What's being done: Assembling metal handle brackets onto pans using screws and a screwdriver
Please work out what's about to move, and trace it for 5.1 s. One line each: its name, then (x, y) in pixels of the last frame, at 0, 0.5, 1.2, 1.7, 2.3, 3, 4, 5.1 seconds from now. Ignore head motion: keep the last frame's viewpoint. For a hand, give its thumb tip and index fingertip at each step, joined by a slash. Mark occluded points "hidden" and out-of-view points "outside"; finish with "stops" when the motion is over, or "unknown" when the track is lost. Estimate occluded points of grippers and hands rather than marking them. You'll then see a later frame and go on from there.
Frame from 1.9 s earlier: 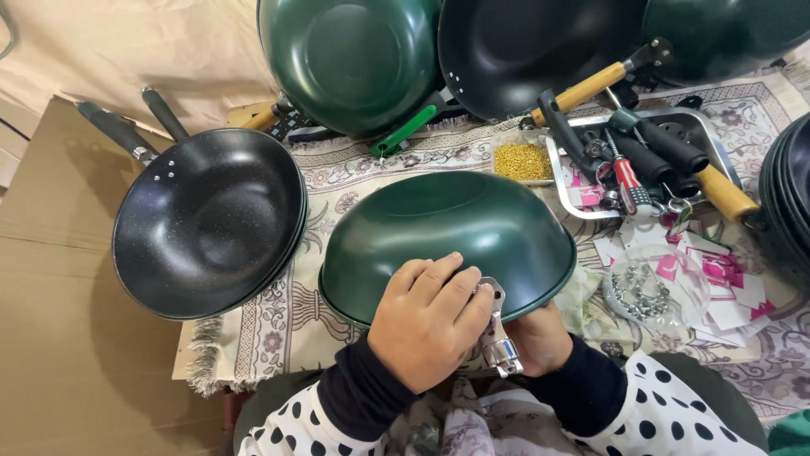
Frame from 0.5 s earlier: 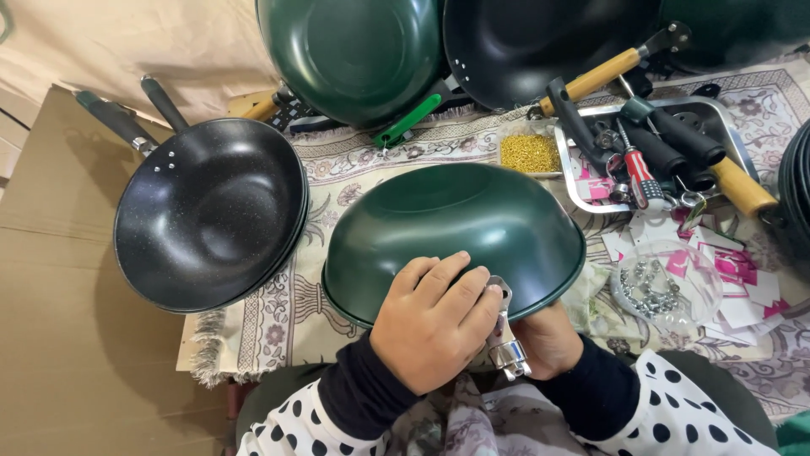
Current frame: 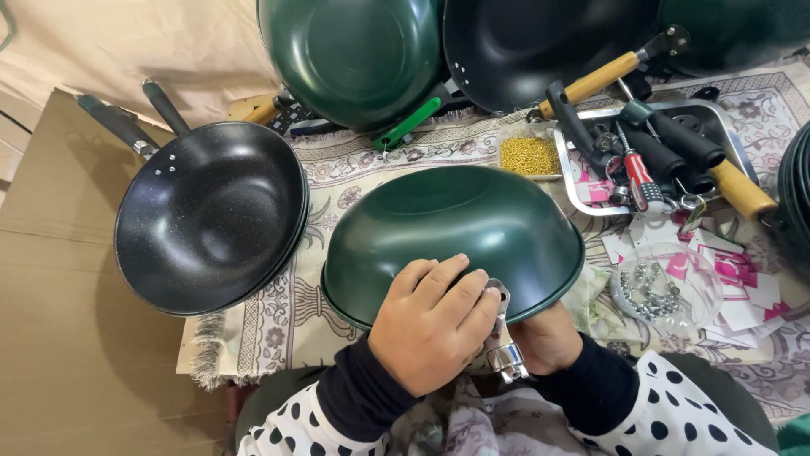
dark green wok pan: (452, 239) (452, 237) (456, 234) (456, 232) (454, 232) (455, 229) (452, 229) (432, 245)
chrome handle bracket: (501, 332) (497, 331) (500, 325) (497, 325) (497, 327) (493, 320) (487, 318) (431, 325)
left hand: (493, 300)/(492, 296) (485, 315)/(490, 294) (485, 306)/(484, 301) (483, 305)/(478, 306) (487, 300)/(481, 309) (486, 302)/(483, 301) (480, 310)/(481, 298) (431, 320)/(433, 291)
right hand: (495, 293)/(489, 283) (495, 292)/(487, 283) (493, 294)/(486, 288) (495, 296)/(488, 292) (494, 297)/(487, 294) (494, 296)/(488, 294) (499, 280)/(497, 304) (457, 315)/(439, 305)

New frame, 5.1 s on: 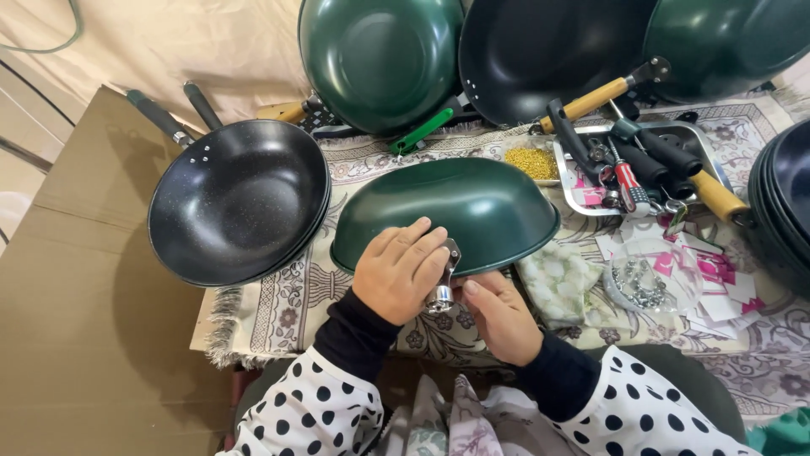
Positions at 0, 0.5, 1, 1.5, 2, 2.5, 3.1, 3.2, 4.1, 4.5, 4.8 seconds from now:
dark green wok pan: (445, 213) (456, 197) (466, 186) (457, 182) (434, 190) (433, 194) (435, 191) (437, 193) (419, 190) stops
chrome handle bracket: (444, 275) (435, 242) (448, 237) (456, 235) (451, 237) (449, 242) (453, 236) (455, 238) (462, 240) (466, 243) (466, 252)
left hand: (445, 267)/(447, 248) (434, 239)/(438, 219) (443, 238)/(448, 214) (449, 226)/(456, 215) (448, 216)/(447, 217) (455, 215)/(456, 211) (456, 213)/(454, 212) (457, 217)/(456, 212) (459, 232)/(455, 231) (463, 231)/(458, 232) (460, 232)/(457, 239)
right hand: (464, 281)/(448, 273) (509, 311)/(493, 294) (657, 272)/(653, 261) (634, 284)/(633, 280) (634, 284)/(636, 287) (632, 281)/(638, 286) (623, 277)/(626, 276) (606, 273)/(607, 273) (488, 222)/(492, 219) (485, 230)/(490, 226) (488, 236)/(489, 232)

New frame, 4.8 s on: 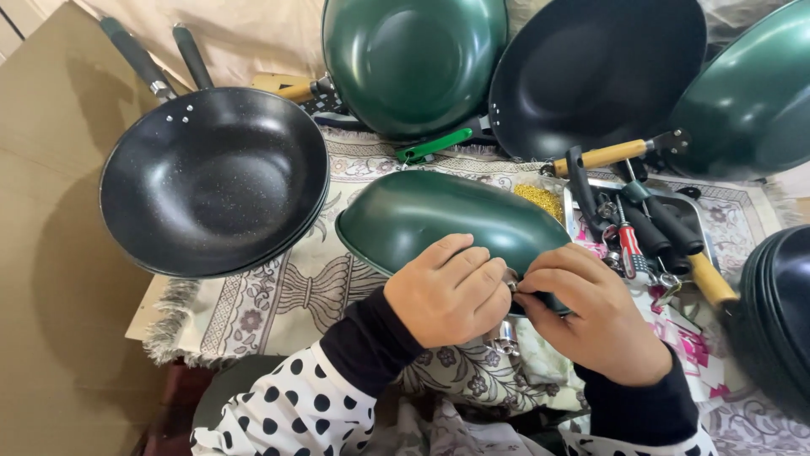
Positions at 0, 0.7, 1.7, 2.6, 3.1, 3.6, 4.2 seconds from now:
chrome handle bracket: (504, 312) (517, 322) stops
small silver screw: (513, 286) (524, 297) (519, 301) (520, 305) (520, 303) (527, 298) (518, 300)
left hand: (503, 290)/(493, 292) (518, 311)/(505, 302) (521, 321)/(514, 304) (519, 323)/(514, 306) (519, 321)/(513, 305) (518, 316)/(508, 304) (517, 314)/(509, 301)
right hand: (521, 291)/(524, 289) (529, 301)/(531, 306) (526, 304)/(525, 301) (515, 309)/(525, 300) (518, 309)/(526, 300) (533, 293)/(530, 292) (527, 298)/(525, 296)

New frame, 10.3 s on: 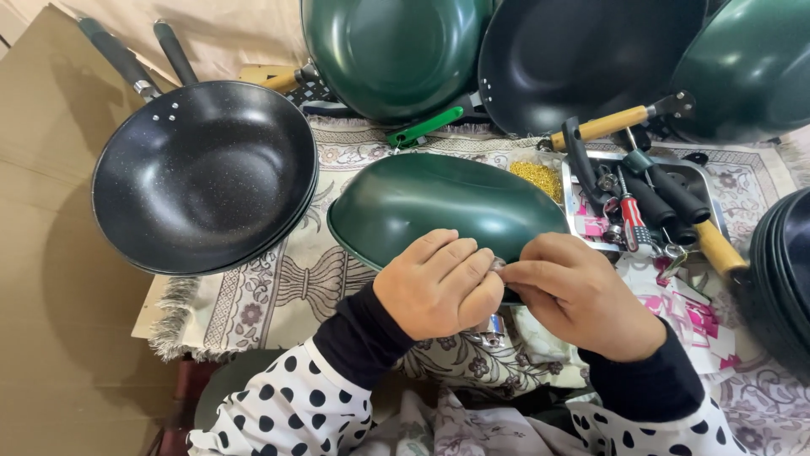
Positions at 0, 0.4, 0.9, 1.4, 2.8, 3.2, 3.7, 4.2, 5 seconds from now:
left hand: (490, 292)/(490, 279) (492, 293)/(498, 281) (490, 272)/(518, 288) (498, 264)/(519, 282) (497, 287)/(499, 280) (494, 287)/(501, 277) (489, 286)/(500, 279) (489, 284)/(498, 276) (480, 264)/(504, 247)

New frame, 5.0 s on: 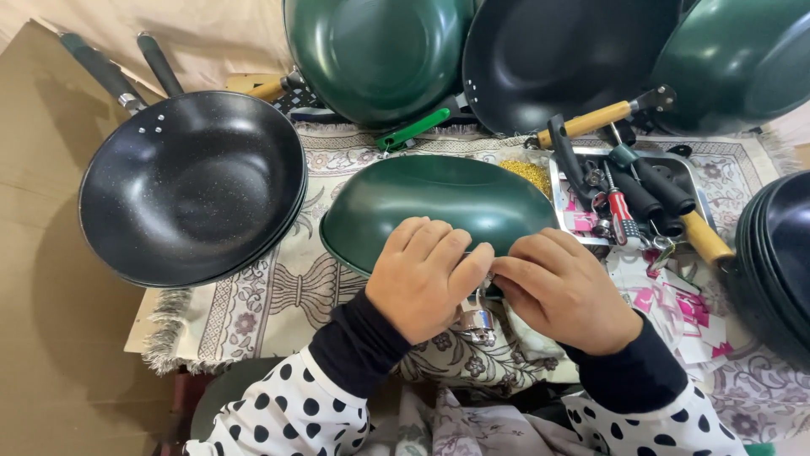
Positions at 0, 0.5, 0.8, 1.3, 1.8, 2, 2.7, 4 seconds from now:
dark green wok pan: (438, 220) (446, 223) (447, 223) (450, 224) (439, 219) (446, 217) (449, 227) (457, 230)
chrome handle bracket: (475, 301) (482, 305) (484, 306) (486, 307) (471, 285) (483, 279) (511, 279) (529, 291)
left hand: (465, 264)/(488, 247) (479, 271)/(497, 255) (484, 275)/(498, 260) (488, 287)/(507, 263) (481, 284)/(493, 238) (459, 282)/(487, 224) (459, 288)/(478, 232) (489, 277)/(498, 277)
right hand: (497, 276)/(491, 268) (496, 286)/(504, 278) (498, 285)/(507, 279) (493, 282)/(510, 285) (507, 268)/(494, 240) (509, 253)/(509, 241) (530, 280)/(526, 245) (543, 276)/(547, 270)

